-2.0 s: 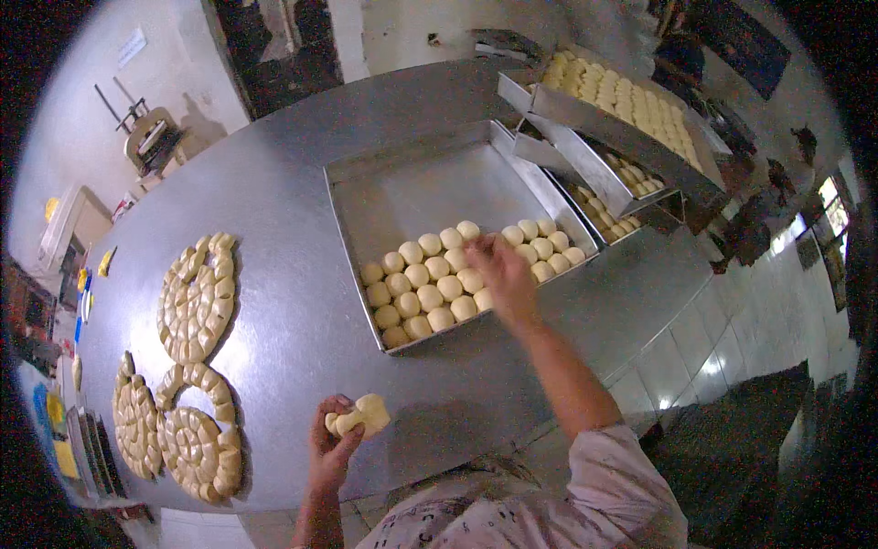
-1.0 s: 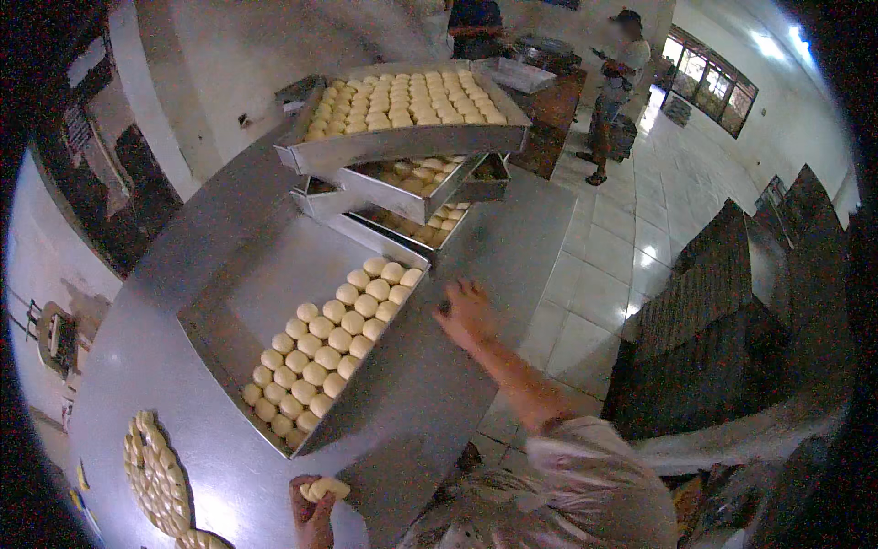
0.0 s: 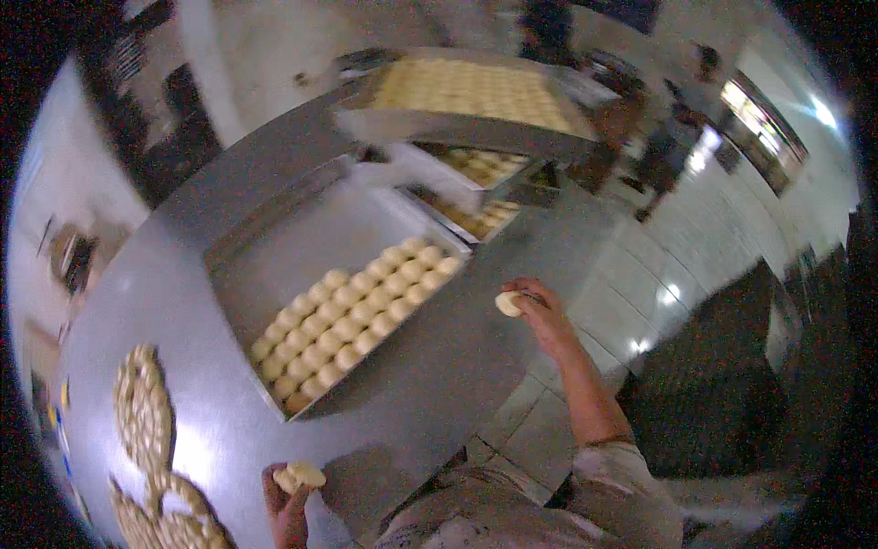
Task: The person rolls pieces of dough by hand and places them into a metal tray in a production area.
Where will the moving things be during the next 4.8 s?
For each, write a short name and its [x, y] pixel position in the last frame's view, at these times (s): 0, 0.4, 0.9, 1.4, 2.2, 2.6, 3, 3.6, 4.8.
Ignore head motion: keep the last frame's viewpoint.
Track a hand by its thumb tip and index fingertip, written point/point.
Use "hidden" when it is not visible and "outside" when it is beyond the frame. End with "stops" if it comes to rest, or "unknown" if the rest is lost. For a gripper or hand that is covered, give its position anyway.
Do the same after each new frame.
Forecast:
small dough ball: [509, 303] [388, 195] [352, 266] stops
small dough ball: hidden hidden [367, 444] hidden hidden [457, 235] [350, 265] stops
small dough ball: [289, 478] [285, 504] [332, 458] [310, 466] [329, 455] [316, 501] [342, 471] [413, 429] [367, 253]
small dough ball: hidden hidden hidden hidden hidden hidden hidden [200, 482] [296, 468]
left hand: [309, 488]/[290, 465] [290, 509]/[276, 496] [333, 467]/[327, 454] [331, 456]/[314, 459] [357, 442]/[340, 447] [330, 481]/[322, 490] [319, 493]/[327, 474] [201, 494]/[178, 496] [271, 463]/[258, 454]
right hand: [509, 307]/[505, 290] [368, 210]/[379, 198] [363, 458]/[350, 442] [453, 363]/[463, 349] [502, 302]/[509, 287] [466, 228]/[461, 207] [344, 367]/[329, 354] [397, 439]/[398, 420] [390, 223]/[390, 213]

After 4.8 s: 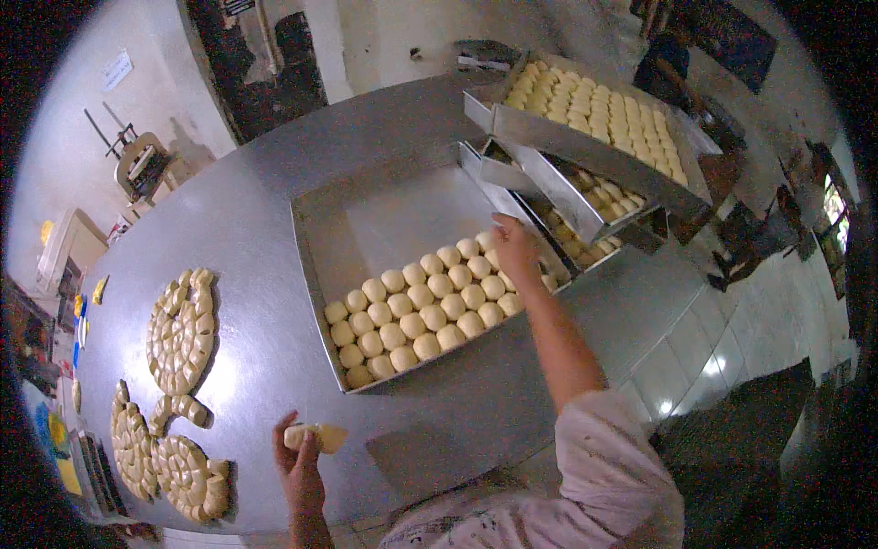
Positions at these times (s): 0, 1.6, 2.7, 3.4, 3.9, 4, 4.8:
partly filled metal tray: [418, 264] [412, 267] [385, 277] [361, 284] stops
small dough ball: [327, 438] [539, 371] [520, 253] [462, 251] stops
small dough ball: [296, 436] [291, 321] [262, 336] [380, 408] [475, 399] [520, 392] [418, 296]
small dough ball: hidden hidden hidden hidden [179, 407] [179, 402] [245, 441]
small dough ball: [200, 417] [200, 417] [200, 417] [200, 417] [197, 408] [193, 402] [265, 427]
left hand: [308, 431]/[296, 418] [306, 311]/[292, 302] [278, 331]/[268, 316] [350, 425]/[378, 406] [207, 403]/[185, 398] [201, 402]/[181, 391] [257, 435]/[251, 430]
right hand: [493, 226]/[494, 215] [523, 377]/[529, 362] [529, 256]/[531, 227] [375, 422]/[359, 393] [460, 405]/[464, 383] [506, 382]/[514, 363] [519, 343]/[525, 324]

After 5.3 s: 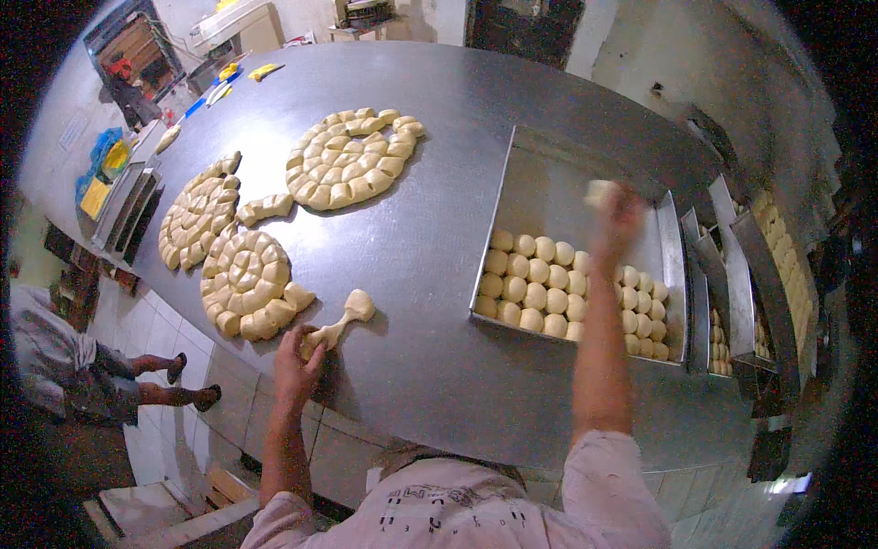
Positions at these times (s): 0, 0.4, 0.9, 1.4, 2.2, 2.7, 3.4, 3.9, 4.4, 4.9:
small dough ball: [601, 195] [494, 223] stops
small dough ball: [329, 335] [366, 354] [600, 417] [566, 396] [494, 350] [504, 359] [605, 396] [638, 242] [516, 225] [516, 225]
small dough ball: [311, 344] [331, 377] [354, 343] [428, 358] [320, 393] [314, 393] [371, 361] [357, 368] [474, 391] [572, 406]
left hand: [319, 343]/[310, 330] [349, 390]/[339, 348] [368, 344]/[360, 343] [429, 368]/[428, 346] [330, 394]/[322, 387] [329, 390]/[318, 394] [398, 367]/[380, 363] [378, 366]/[366, 362] [444, 398]/[463, 387] [367, 308]/[367, 292]
right hand: [612, 195]/[619, 186] [394, 353]/[390, 320] [601, 408]/[617, 395] [595, 381]/[618, 374] [489, 349]/[473, 346] [485, 368]/[489, 349] [595, 390]/[608, 384] [651, 237]/[660, 222] [465, 387]/[457, 363] [547, 403]/[561, 389]

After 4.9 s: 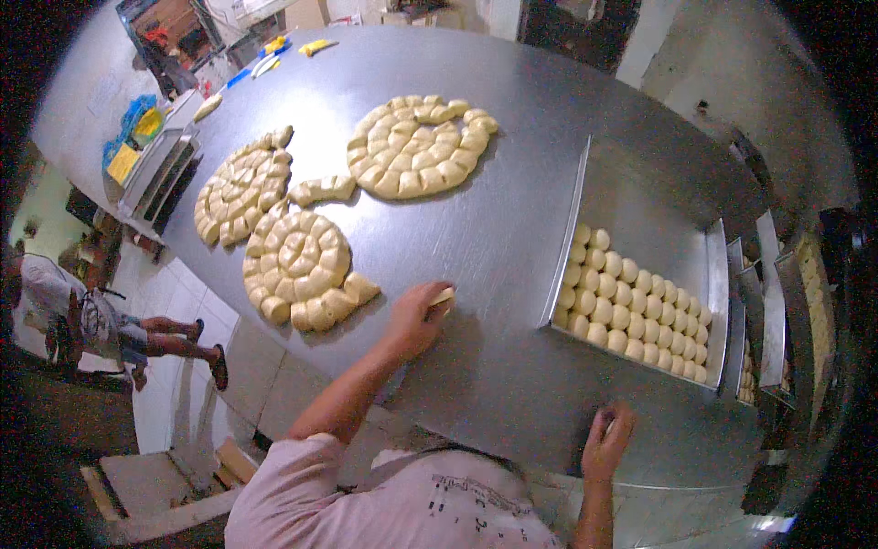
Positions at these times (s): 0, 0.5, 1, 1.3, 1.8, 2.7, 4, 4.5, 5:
stack of metal trays full of dough balls: [789, 316] [789, 316] [789, 316] [789, 316] [789, 316] [789, 316] [789, 316] [761, 316] [757, 320]
small dough ball: [625, 423] [668, 433] [740, 309] [615, 208] stops
small dough ball: [440, 299] [437, 323] [416, 353] [455, 353] [561, 401] [682, 445] hidden hidden hidden
left hand: [446, 303]/[447, 286] [470, 336]/[459, 324] [453, 350]/[435, 358] [454, 361]/[472, 353] [435, 318]/[438, 312] [487, 333]/[484, 315] [723, 343]/[723, 321] unknown
right hand: [601, 417]/[616, 405] [661, 426]/[677, 421] [752, 315]/[762, 306] [617, 279]/[616, 262] [652, 401]/[673, 398] [677, 445]/[686, 433] [796, 477]/[797, 468] [790, 382]/[787, 382] [793, 371]/[790, 370]

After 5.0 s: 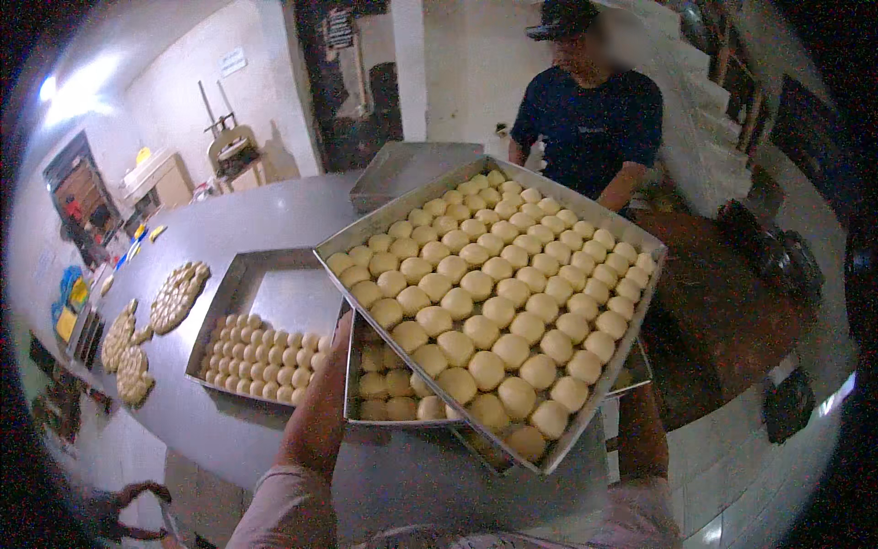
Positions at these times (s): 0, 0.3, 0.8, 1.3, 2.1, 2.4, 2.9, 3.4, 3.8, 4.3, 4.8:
stack of metal trays full of dough balls: [491, 309] [500, 334] [496, 330] [476, 313] [507, 279] [501, 252] [474, 235] stops
right hand: [630, 322]/[634, 322] [645, 327]/[648, 327] [654, 334]/[658, 337] [669, 345]/[674, 352] [632, 322]/[638, 322] [597, 289]/[603, 290] [588, 306]/[600, 303] [281, 380]/[275, 355] [239, 426]/[228, 402] [247, 423]/[239, 407] [167, 364]/[168, 368]

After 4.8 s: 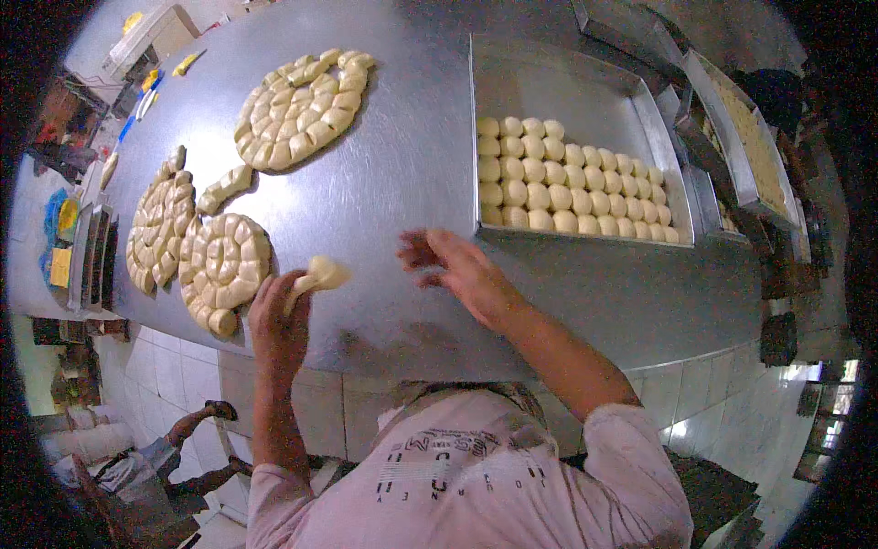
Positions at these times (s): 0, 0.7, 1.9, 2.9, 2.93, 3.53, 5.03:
small dough ball: [327, 272] [472, 266] hidden [640, 333] [642, 334] [578, 164] [578, 164]
short strip of cut dough: [298, 288] [337, 300] [402, 308] [466, 314] [458, 314] [395, 335] [492, 323]
left hand: [309, 292]/[305, 273] [326, 293]/[314, 287] [421, 330]/[397, 290] [478, 328]/[465, 303] [473, 328]/[460, 303] [405, 348]/[386, 330] [502, 337]/[495, 315]
right hand: [434, 243]/[406, 247] [459, 269]/[460, 260] [606, 312]/[623, 307] [650, 327]/[666, 314] [648, 333]/[665, 318] [606, 156]/[601, 144] [642, 315]/[652, 312]

